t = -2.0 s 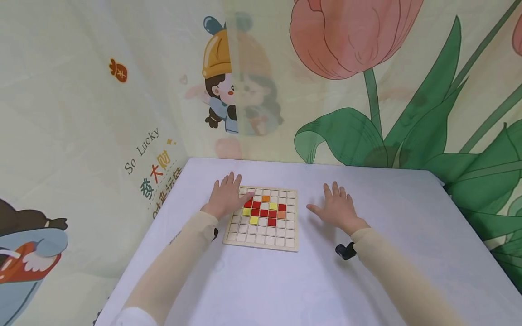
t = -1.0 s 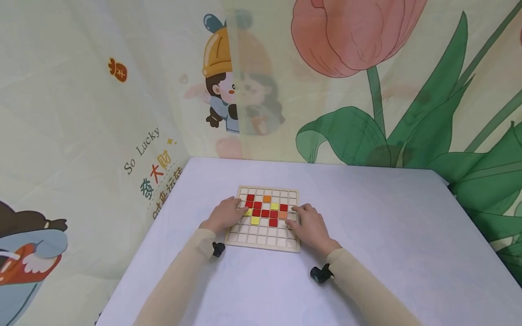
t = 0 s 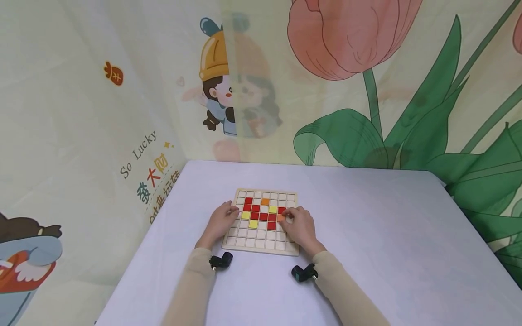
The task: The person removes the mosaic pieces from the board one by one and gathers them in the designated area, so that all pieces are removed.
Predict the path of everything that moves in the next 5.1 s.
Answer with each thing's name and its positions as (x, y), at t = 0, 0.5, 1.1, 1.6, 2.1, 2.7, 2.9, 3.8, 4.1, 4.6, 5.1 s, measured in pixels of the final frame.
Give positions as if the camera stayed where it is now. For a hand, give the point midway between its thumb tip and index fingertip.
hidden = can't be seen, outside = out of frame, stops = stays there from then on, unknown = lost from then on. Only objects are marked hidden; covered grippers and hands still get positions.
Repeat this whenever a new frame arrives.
light orange square tile: (281, 217) (281, 218) (280, 218) (282, 217) (299, 211) (307, 205) stops
right hand: (280, 219) (280, 219) (279, 218) (281, 216) (299, 211) (307, 205) (305, 205) (308, 203) (308, 202) (294, 208) (284, 211)

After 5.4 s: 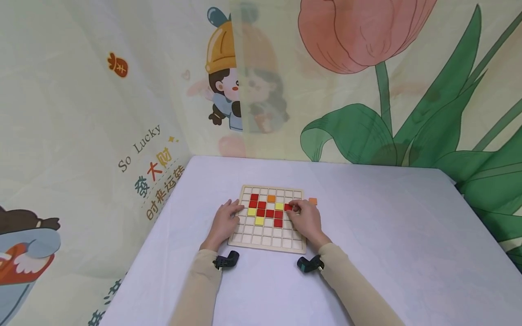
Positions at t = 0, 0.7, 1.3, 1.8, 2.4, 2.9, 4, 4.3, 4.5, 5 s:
red square tile: (288, 207) (287, 207) (287, 208) (286, 207) (286, 207) (286, 208) (303, 201) (314, 198) (320, 198) (325, 200)
right hand: (287, 208) (286, 208) (286, 207) (286, 209) (285, 208) (285, 209) (302, 201) (315, 198) (320, 198) (326, 198)

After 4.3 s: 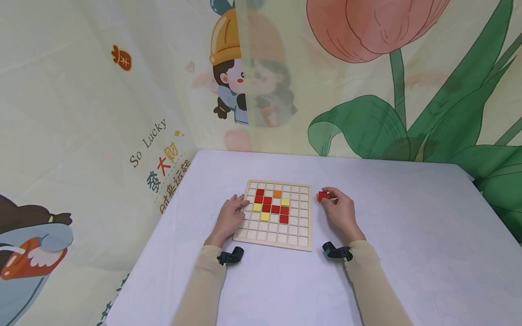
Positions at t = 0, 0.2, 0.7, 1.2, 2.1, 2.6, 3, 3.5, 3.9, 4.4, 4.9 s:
red square tile: (322, 195) (328, 195) (333, 197) stops
right hand: (323, 194) (328, 194) (334, 195) (335, 198) (334, 198) (334, 195) (314, 197) (296, 207) (292, 212) (287, 217) (285, 221)

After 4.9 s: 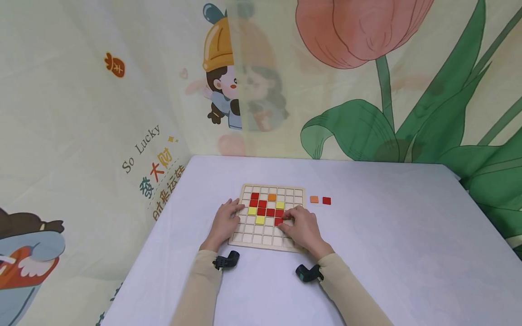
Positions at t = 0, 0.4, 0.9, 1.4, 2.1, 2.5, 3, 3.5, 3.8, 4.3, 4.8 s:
red square tile: (278, 222) (278, 221) (278, 221) (278, 221) (294, 212) (300, 208) (321, 201) (335, 200) (341, 200) stops
right hand: (279, 223) (278, 223) (278, 222) (275, 223) (291, 214) (298, 209) (320, 203) (335, 201) (341, 200) stops

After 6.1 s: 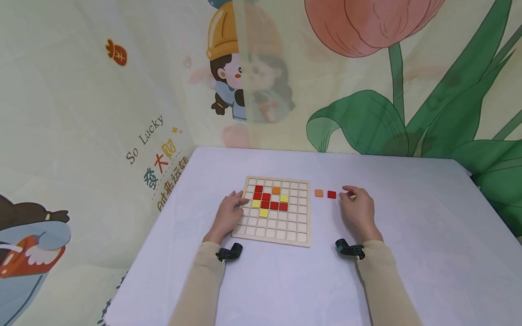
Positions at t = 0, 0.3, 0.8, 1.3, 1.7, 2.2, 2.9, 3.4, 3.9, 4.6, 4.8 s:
red square tile: (283, 206) (283, 206) (283, 206) (283, 206) (283, 206) (283, 206) (283, 207) (283, 207) (283, 206) (299, 200) (307, 196)
right hand: (342, 191) (328, 193) (303, 199) (287, 207) (284, 209) (283, 209) (282, 208) (282, 208) (281, 207) (298, 199) (306, 196)

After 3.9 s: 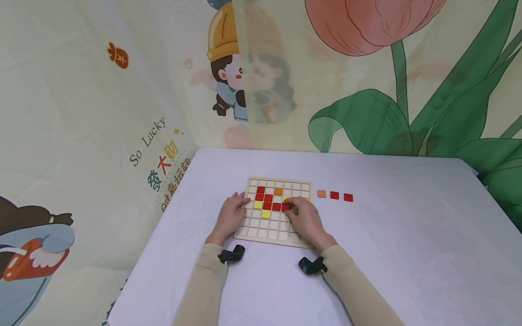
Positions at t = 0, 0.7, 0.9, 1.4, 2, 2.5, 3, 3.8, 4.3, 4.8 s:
red square tile: (285, 206) (301, 201) (310, 196) (330, 192) (354, 191) (362, 192) (363, 194) stops
right hand: (283, 208) (300, 200) (309, 196) (331, 191) (356, 190) (364, 191) (365, 194) (365, 197) stops

